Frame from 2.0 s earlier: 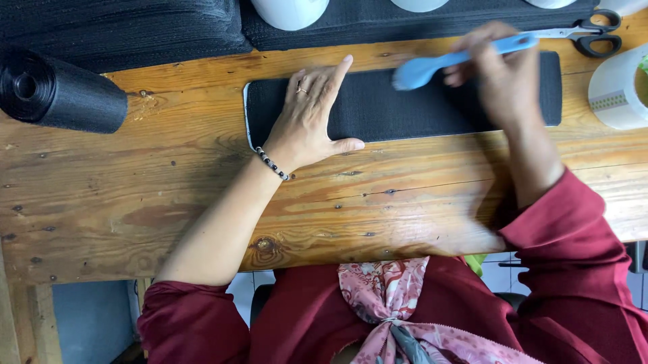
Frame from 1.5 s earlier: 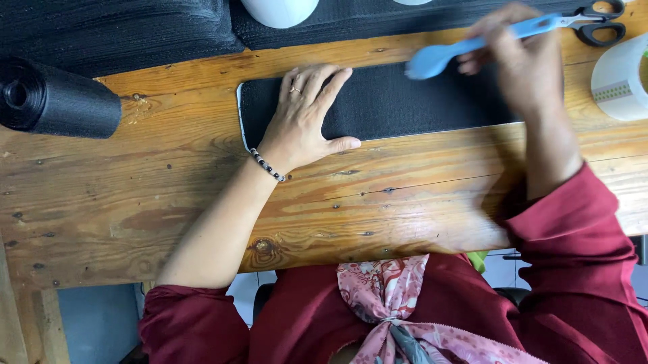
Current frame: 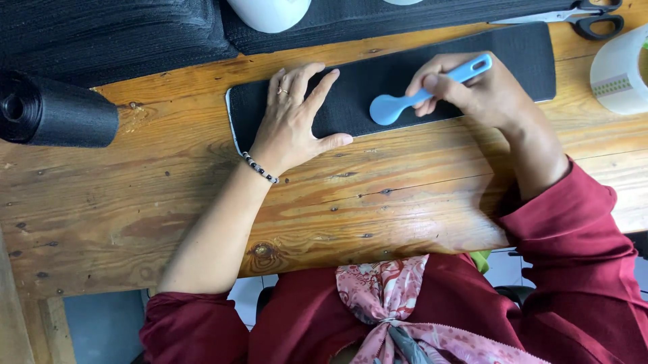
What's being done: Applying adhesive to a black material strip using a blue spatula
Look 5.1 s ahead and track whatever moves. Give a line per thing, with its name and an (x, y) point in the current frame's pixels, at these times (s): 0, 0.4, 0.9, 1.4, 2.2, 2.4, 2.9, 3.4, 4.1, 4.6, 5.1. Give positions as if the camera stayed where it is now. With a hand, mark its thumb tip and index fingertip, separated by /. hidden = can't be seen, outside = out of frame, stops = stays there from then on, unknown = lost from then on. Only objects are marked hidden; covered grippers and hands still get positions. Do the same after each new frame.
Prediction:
blue plastic brush (spatula): (425, 93) (464, 87) (464, 80) (478, 64) (401, 63) (458, 42) (429, 48) (466, 37) (478, 34) (466, 53) (466, 66)
right hand: (422, 80)/(409, 92) (457, 71)/(446, 87) (458, 64)/(447, 80) (476, 43)/(460, 62) (403, 56)/(393, 56) (469, 18)/(451, 31) (439, 30)/(419, 35) (475, 15)/(456, 30) (492, 8)/(470, 27) (470, 33)/(451, 49) (465, 49)/(450, 63)

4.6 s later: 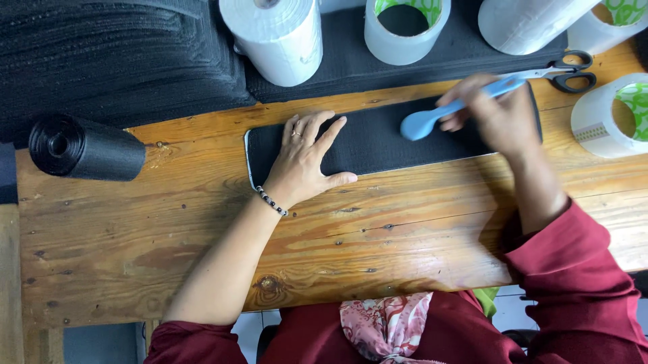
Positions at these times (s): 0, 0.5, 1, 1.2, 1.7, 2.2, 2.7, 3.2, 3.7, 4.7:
blue plastic brush (spatula): (457, 105) (458, 116) (455, 117) (395, 157) (418, 152) (419, 129) (419, 124) (424, 117) (407, 115) (427, 111)
flat black material strip: (395, 136) (395, 136) (395, 136) (395, 136) (395, 136) (395, 136) (395, 136) (395, 136) (397, 138) (420, 141)
left hand: (355, 178)/(346, 120) (353, 178)/(345, 119) (355, 176)/(344, 120) (356, 177)/(342, 120) (356, 176)/(342, 122) (354, 177)/(344, 119) (355, 176)/(343, 121) (357, 177)/(344, 120) (358, 175)/(345, 120) (333, 182)/(319, 127)
right hand: (458, 89)/(444, 101) (455, 102)/(443, 113) (456, 101)/(442, 114) (391, 152)/(381, 159) (414, 142)/(405, 155) (417, 121)/(406, 127) (422, 110)/(405, 122) (426, 101)/(411, 112) (405, 104)/(395, 112) (428, 92)/(415, 106)

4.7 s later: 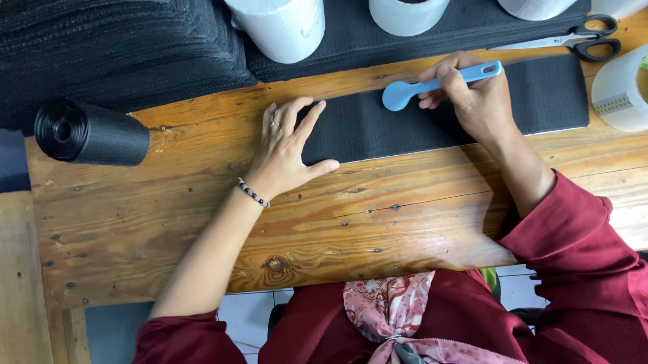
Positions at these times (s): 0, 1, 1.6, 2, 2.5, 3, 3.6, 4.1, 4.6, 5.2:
blue plastic brush (spatula): (437, 84) (385, 92) (392, 89) (441, 74) (427, 82) (420, 89) (411, 80) (391, 124) (386, 136) (397, 100)
right hand: (438, 64)/(424, 79) (383, 78)/(370, 89) (395, 74)/(384, 84) (443, 53)/(429, 70) (425, 64)/(422, 79) (415, 71)/(405, 85) (414, 62)/(400, 76) (386, 108)/(377, 125) (376, 119)/(372, 137) (396, 81)/(383, 96)

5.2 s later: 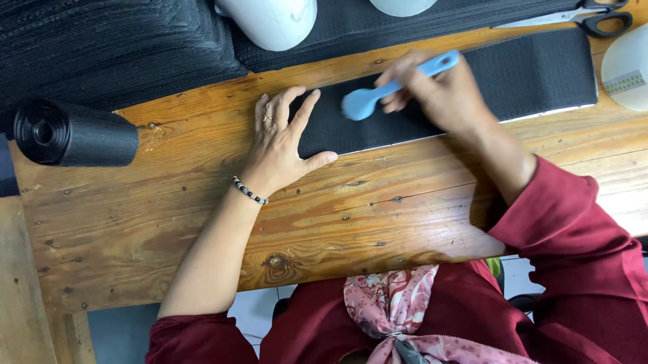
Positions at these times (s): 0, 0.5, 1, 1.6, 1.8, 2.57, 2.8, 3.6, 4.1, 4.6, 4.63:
blue plastic brush (spatula): (396, 86) (383, 85) (374, 83) (380, 78) (386, 76) (353, 74) (337, 84) (335, 71) (366, 82) (364, 88) (369, 85)
left hand: (337, 155)/(317, 94) (337, 154)/(317, 93) (338, 155)/(317, 94) (330, 154)/(313, 94) (314, 155)/(310, 100) (280, 145)/(280, 102) (280, 145)/(277, 98) (278, 145)/(271, 98) (277, 142)/(283, 108) (289, 159)/(284, 107) (290, 159)/(284, 107)
right hand: (395, 66)/(381, 83) (381, 70)/(365, 82) (372, 65)/(359, 79) (376, 61)/(370, 79) (383, 56)/(374, 77) (348, 57)/(338, 74) (329, 69)/(322, 82) (330, 54)/(321, 68) (358, 62)/(352, 82) (355, 69)/(346, 88) (359, 67)/(351, 87)

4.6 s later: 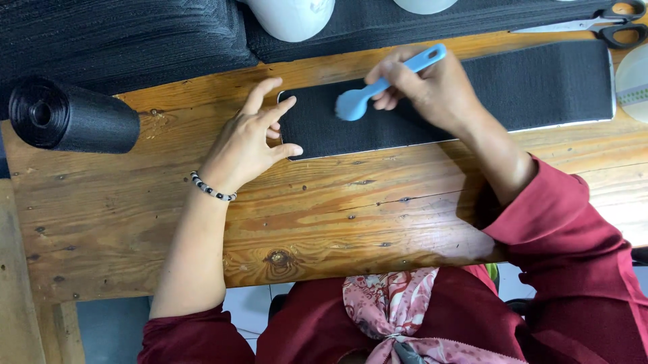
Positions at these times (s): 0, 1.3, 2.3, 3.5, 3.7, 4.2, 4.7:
blue plastic brush (spatula): (387, 82) (339, 125) (345, 73) (337, 68) (344, 66) (369, 80) (369, 84)
left hand: (298, 154)/(295, 100) (287, 159)/(296, 101) (292, 151)/(275, 66) (291, 149)/(287, 77) (293, 152)/(293, 93) stops
right hand: (379, 62)/(367, 82) (331, 115)/(320, 126) (340, 63)/(330, 67) (328, 53)/(320, 68) (338, 50)/(327, 66) (369, 73)/(356, 75) (368, 74)/(356, 78)

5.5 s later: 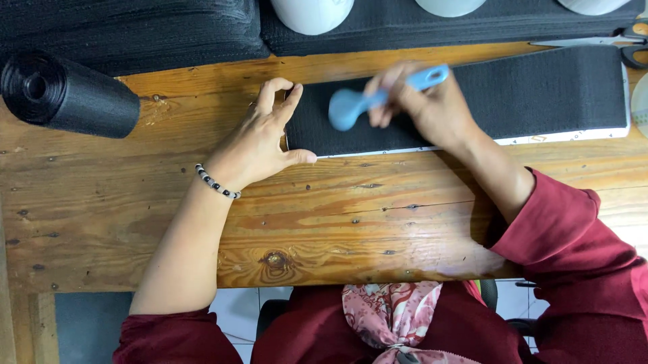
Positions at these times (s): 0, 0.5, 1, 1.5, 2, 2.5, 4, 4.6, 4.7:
blue plastic brush (spatula): (385, 95) (378, 132) (350, 108) (418, 65) (410, 89) (424, 113) (396, 114) (459, 82) (464, 72)
right hand: (388, 79)/(375, 95) (367, 117)/(361, 137) (345, 93)/(332, 107) (422, 46)/(405, 58) (410, 76)/(392, 86) (424, 100)/(406, 110) (390, 96)/(378, 117) (458, 60)/(446, 83) (464, 50)/(448, 72)

